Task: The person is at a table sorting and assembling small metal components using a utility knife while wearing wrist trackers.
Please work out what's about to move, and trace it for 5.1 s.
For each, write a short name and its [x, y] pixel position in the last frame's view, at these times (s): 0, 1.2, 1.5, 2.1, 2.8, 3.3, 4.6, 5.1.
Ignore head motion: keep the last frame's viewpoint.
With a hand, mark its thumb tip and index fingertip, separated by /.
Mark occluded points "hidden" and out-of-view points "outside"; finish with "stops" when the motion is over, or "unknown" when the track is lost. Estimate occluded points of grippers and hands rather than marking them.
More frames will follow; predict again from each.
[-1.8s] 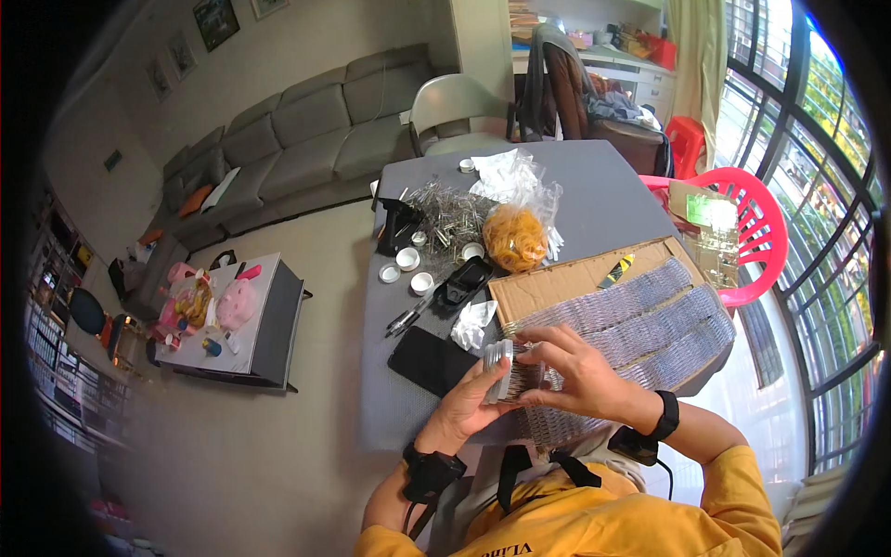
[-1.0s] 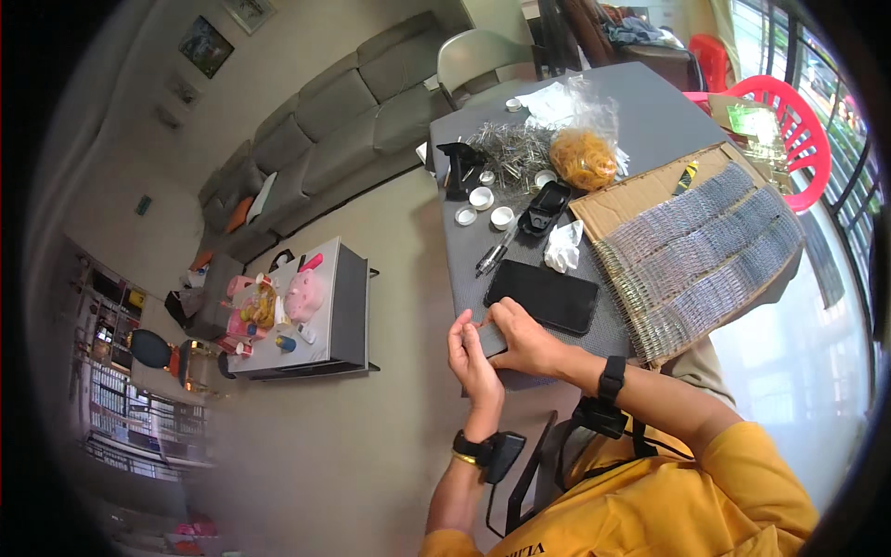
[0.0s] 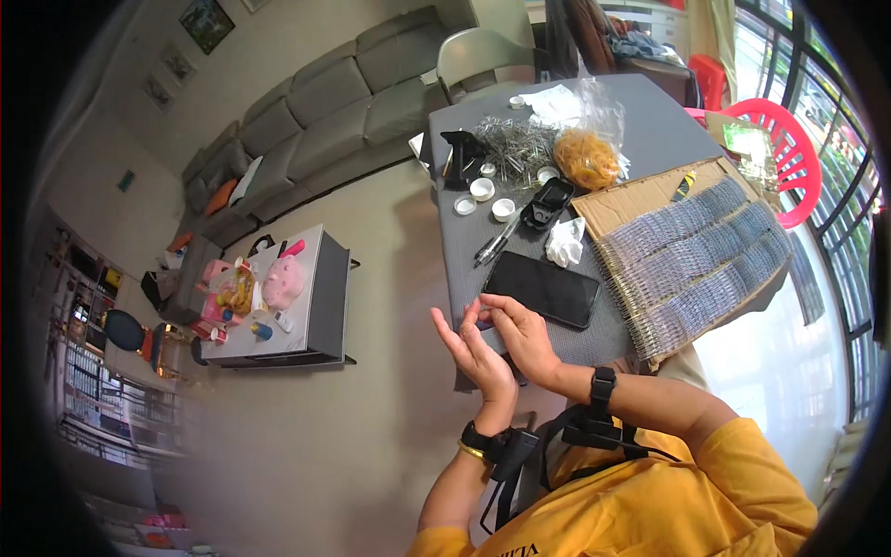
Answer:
stack of metal pin strips with white edges: [490, 338] [497, 340] [496, 346] [528, 285] [571, 291] [583, 289] [625, 275] [648, 220]
left hand: [467, 324]/[438, 310] [500, 362]/[480, 331] [498, 362]/[480, 337] [534, 304]/[510, 283] [579, 308]/[556, 288] [592, 307]/[568, 285] [632, 293]/[610, 267] [657, 240]/[638, 215]
right hand: [497, 311]/[486, 297] [595, 127]/[588, 120] [599, 100]/[594, 91] [602, 122]/[601, 124] [611, 131]/[598, 134] [605, 142]/[609, 146] [616, 125]/[614, 127] [694, 150]/[698, 159]

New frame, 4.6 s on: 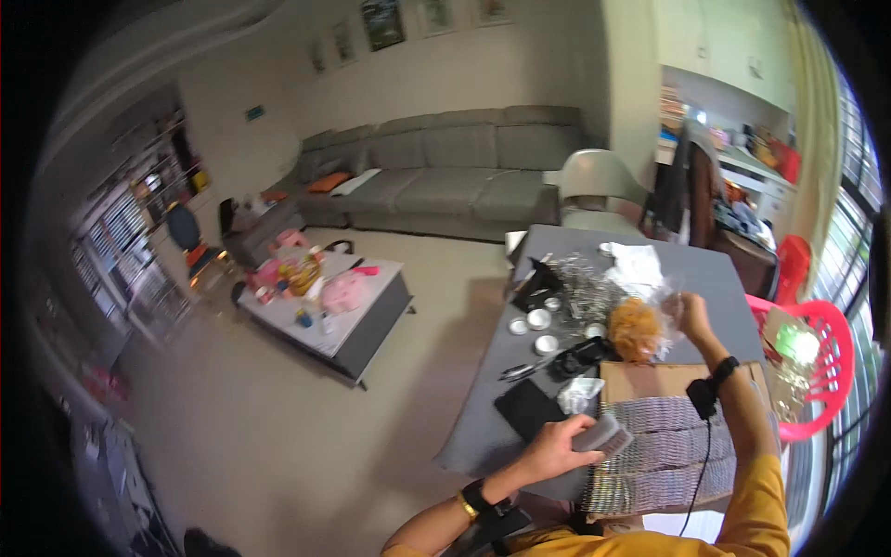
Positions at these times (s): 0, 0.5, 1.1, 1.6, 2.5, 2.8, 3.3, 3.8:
stack of metal pin strips with white edges: [604, 439] [641, 404] [681, 413] [694, 422] [702, 370] [716, 375] [702, 403] [692, 402]
yellow rubber band: hidden [711, 363] [732, 395] [729, 403] [720, 424] [774, 381] [711, 414] [691, 401]
left hand: [601, 455]/[595, 428] [638, 424]/[636, 397] [677, 430]/[677, 402] [679, 434]/[699, 407] [700, 389]/[695, 359] [717, 388]/[701, 354] [693, 431]/[696, 385] [698, 424]/[696, 383]
right hand: [668, 304]/[666, 305] [716, 353]/[717, 361] [746, 400]/[729, 393] [687, 450]/[705, 393] [695, 504]/[691, 482] [767, 402]/[770, 329] [740, 398]/[697, 374] [719, 383]/[688, 373]

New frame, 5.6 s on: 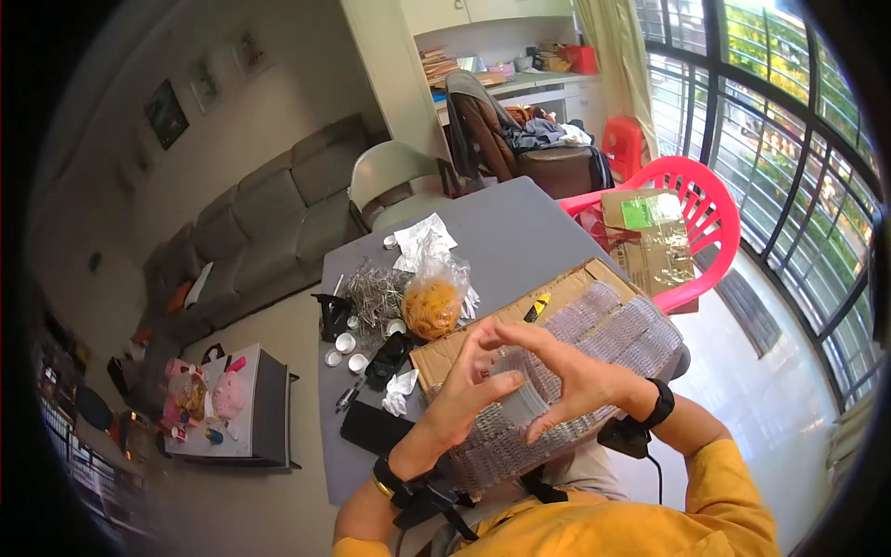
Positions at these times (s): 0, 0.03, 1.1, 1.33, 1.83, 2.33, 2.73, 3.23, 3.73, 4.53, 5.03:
stack of metal pin strips with white edges: [518, 390] [519, 389] [530, 393] [517, 387] [514, 380] [526, 397] [534, 410] [517, 393] [494, 393] [527, 250] [525, 246]
left hand: [512, 375]/[488, 325] [514, 375]/[491, 326] [535, 393]/[499, 322] [509, 380]/[492, 326] [477, 369]/[513, 353] [516, 391]/[528, 372] [534, 401]/[537, 369] [511, 382]/[526, 365] [492, 411]/[518, 376] [488, 373]/[458, 323] [429, 407]/[427, 390]
right hand: [531, 437]/[502, 323] [531, 437]/[503, 323] [531, 432]/[521, 347] [527, 422]/[507, 328] [509, 430]/[503, 317] [526, 447]/[506, 335] [530, 439]/[515, 364] [530, 432]/[532, 332] [518, 428]/[515, 399] [527, 267]/[531, 236] [529, 259]/[532, 234]

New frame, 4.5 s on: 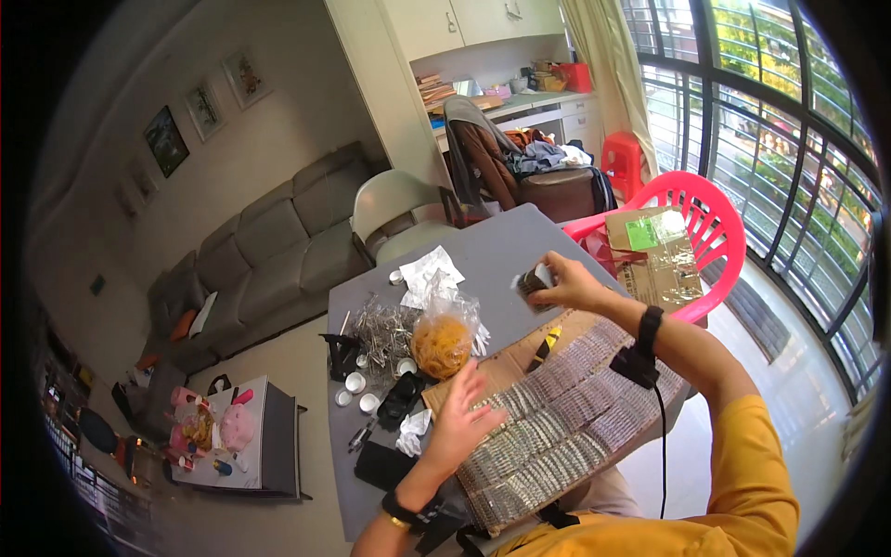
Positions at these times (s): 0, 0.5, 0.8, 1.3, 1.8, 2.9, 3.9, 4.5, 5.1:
stack of metal pin strips with white edges: hidden hidden hidden [618, 321] [580, 406] [539, 404] [550, 424] [560, 441] [535, 415]
left hand: [502, 414]/[470, 365] [444, 448]/[441, 431] [464, 424]/[464, 411] [527, 409]/[535, 400] [573, 382]/[588, 390] [518, 380]/[549, 372] [528, 392]/[566, 395] [542, 405]/[582, 416] [505, 389]/[540, 390]
right hand: [536, 302]/[537, 270] [536, 290]/[537, 263] [549, 301]/[538, 276] [612, 330]/[617, 301] [591, 409]/[583, 398] [547, 406]/[546, 374] [579, 381]/[572, 377] [560, 412]/[548, 390] [607, 332]/[607, 311]

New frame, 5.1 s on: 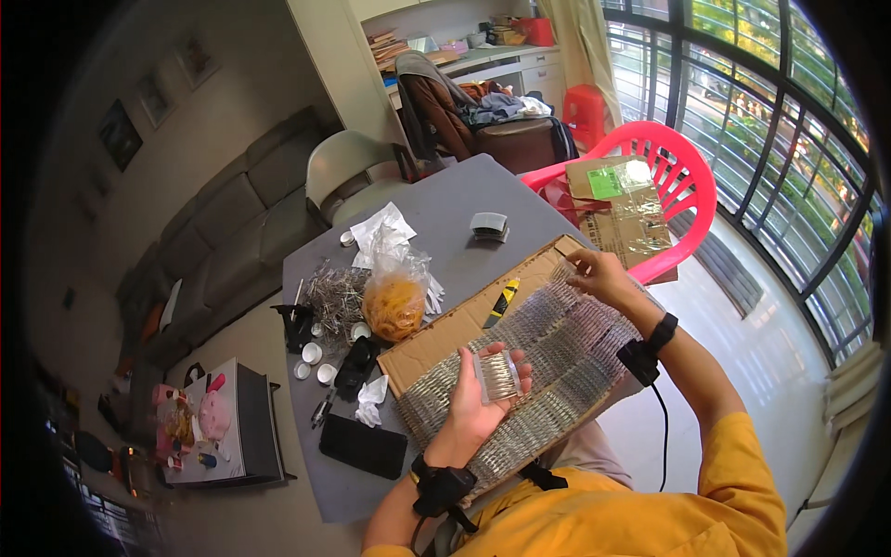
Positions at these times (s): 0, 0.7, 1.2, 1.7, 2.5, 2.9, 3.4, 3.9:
stack of metal pin strips with white edges: [497, 376] [486, 369] [488, 372] [499, 375] [517, 402] [502, 389] [496, 384] [483, 377]
left hand: [463, 349]/[500, 348] [451, 349]/[486, 337] [454, 352]/[489, 341] [462, 351]/[499, 345] [489, 361]/[535, 374] [471, 356]/[511, 361] [464, 355]/[499, 357] [453, 349]/[493, 341]
right hand: [571, 284]/[571, 261] [506, 365]/[503, 333] [501, 372]/[504, 339] [553, 305]/[553, 280] [520, 373]/[510, 349] [556, 301]/[567, 271] [565, 282]/[569, 261] [504, 367]/[494, 338]

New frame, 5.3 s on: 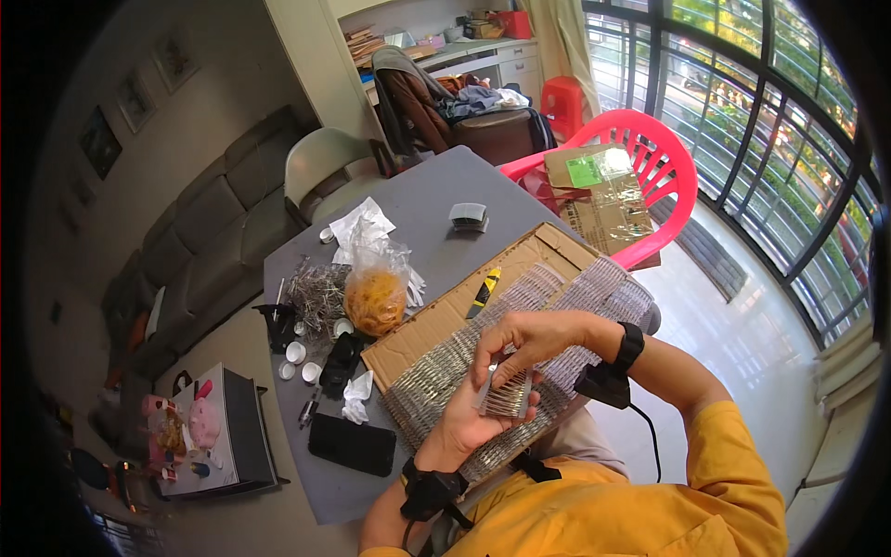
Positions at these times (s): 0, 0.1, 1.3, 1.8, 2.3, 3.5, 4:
stack of metal pin strips with white edges: [504, 394] [504, 395] [475, 372] [480, 375] [488, 383] [467, 372] [467, 376]
left hand: [486, 353]/[525, 360] [483, 349]/[522, 357] [435, 346]/[476, 338] [443, 347]/[486, 345] [455, 346]/[497, 353] [431, 348]/[463, 347] [432, 350]/[466, 345]
right hand: [500, 386]/[481, 383] [500, 390]/[480, 381] [493, 364]/[478, 327] [533, 288]/[542, 255] [522, 300]/[511, 279] [531, 280]/[537, 275] [479, 372]/[473, 332]

